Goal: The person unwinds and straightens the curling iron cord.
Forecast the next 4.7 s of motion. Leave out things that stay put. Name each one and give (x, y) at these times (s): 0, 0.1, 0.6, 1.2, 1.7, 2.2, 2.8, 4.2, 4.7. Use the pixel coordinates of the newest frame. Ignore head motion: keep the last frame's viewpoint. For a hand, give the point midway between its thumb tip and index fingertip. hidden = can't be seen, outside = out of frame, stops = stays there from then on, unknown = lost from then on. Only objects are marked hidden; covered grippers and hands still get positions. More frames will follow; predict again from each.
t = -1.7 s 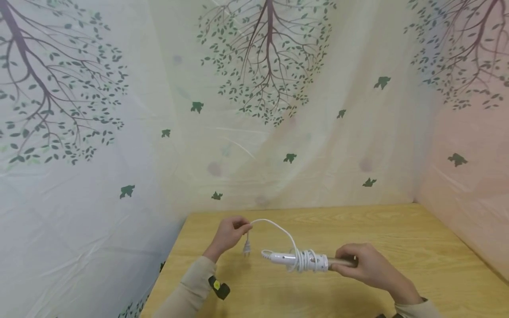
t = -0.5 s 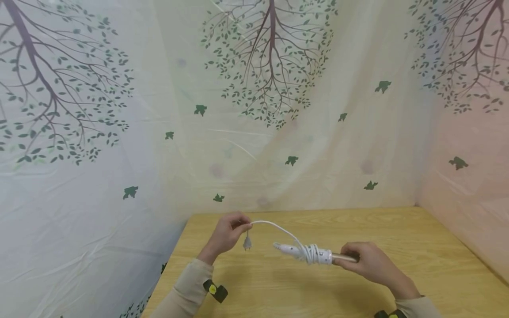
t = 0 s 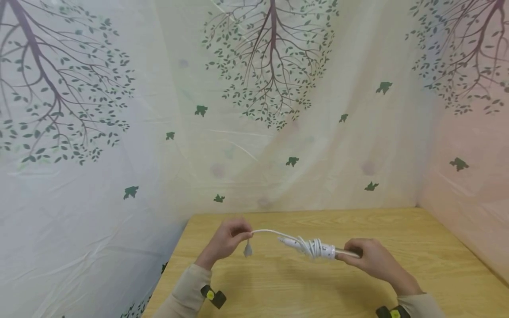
white curling iron with power cord: (317, 249) (319, 247) (319, 238) (319, 231) (320, 230) (317, 231) (316, 233) (309, 235) (308, 235)
left hand: (254, 235) (254, 237) (252, 245) (250, 255) (250, 261) (243, 261) (238, 261) (270, 250) (285, 241)
right hand: (342, 255) (342, 254) (343, 246) (343, 240) (345, 238) (341, 240) (341, 242) (333, 242) (332, 243)

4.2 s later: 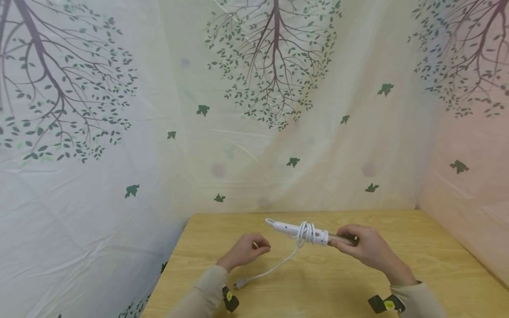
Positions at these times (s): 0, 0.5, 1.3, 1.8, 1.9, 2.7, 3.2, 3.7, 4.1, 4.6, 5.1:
white curling iron with power cord: (311, 234) (310, 235) (308, 235) (309, 235) (308, 236) (308, 238) (306, 246) (303, 251) (303, 255) (306, 251) (312, 239)
left hand: (271, 249) (287, 241) (297, 239) (299, 238) (299, 238) (291, 238) (279, 227) (269, 218) (265, 210) (262, 211) (264, 227)
right hand: (334, 242) (334, 242) (331, 241) (332, 241) (332, 241) (332, 244) (330, 251) (327, 256) (327, 259) (329, 256) (334, 247)

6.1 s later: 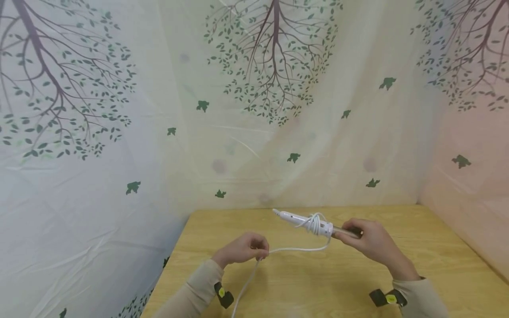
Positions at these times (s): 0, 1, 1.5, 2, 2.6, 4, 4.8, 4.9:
white curling iron with power cord: (317, 225) (316, 230) (314, 235) (314, 239) (312, 246) (312, 257) (318, 245) (319, 243)
left hand: (269, 254) (267, 254) (262, 248) (257, 242) (249, 229) (231, 197) (222, 205) (222, 209)
right hand: (339, 235) (338, 237) (337, 241) (337, 244) (336, 251) (335, 261) (340, 252) (341, 250)

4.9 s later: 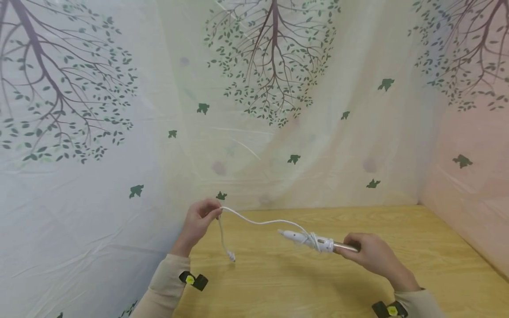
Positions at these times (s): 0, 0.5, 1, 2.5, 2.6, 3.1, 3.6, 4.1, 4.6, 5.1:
white curling iron with power cord: (318, 243) (322, 234) (322, 232) (320, 231) stops
left hand: (223, 210) (229, 232) (246, 267) (256, 264) (258, 261) (268, 246) (277, 234) (282, 229) (287, 230) (288, 231)
right hand: (340, 250) (343, 242) (345, 241) (342, 241) stops

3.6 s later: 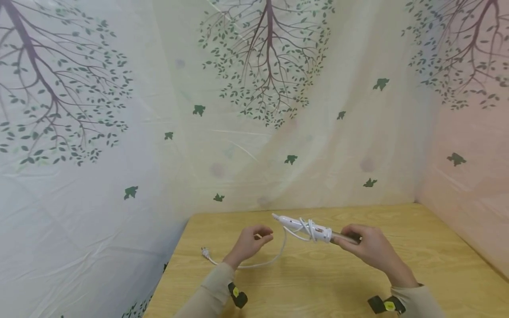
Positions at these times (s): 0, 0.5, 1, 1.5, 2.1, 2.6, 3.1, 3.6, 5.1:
white curling iron with power cord: (316, 231) (316, 233) (315, 233) (314, 233) (314, 236) (315, 243) (312, 253) (312, 257) (320, 239)
left hand: (274, 235) (279, 230) (284, 230) (285, 231) (280, 228) (274, 222) (269, 217) (261, 208) (243, 227)
right hand: (338, 240) (337, 242) (337, 241) (335, 242) (336, 244) (337, 249) (334, 258) (334, 261) (342, 248)

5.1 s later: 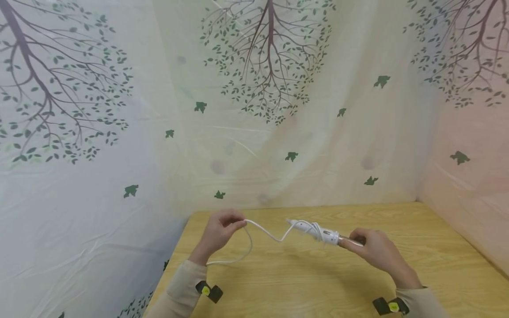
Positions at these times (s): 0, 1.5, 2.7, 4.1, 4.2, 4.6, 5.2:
white curling iron with power cord: (323, 234) (327, 219) (328, 221) (324, 221) (324, 221) (321, 223) (320, 223)
left hand: (247, 223) (261, 260) (278, 292) (269, 253) (269, 250) (278, 240) (287, 231)
right hand: (344, 243) (346, 230) (346, 232) (343, 231) stops

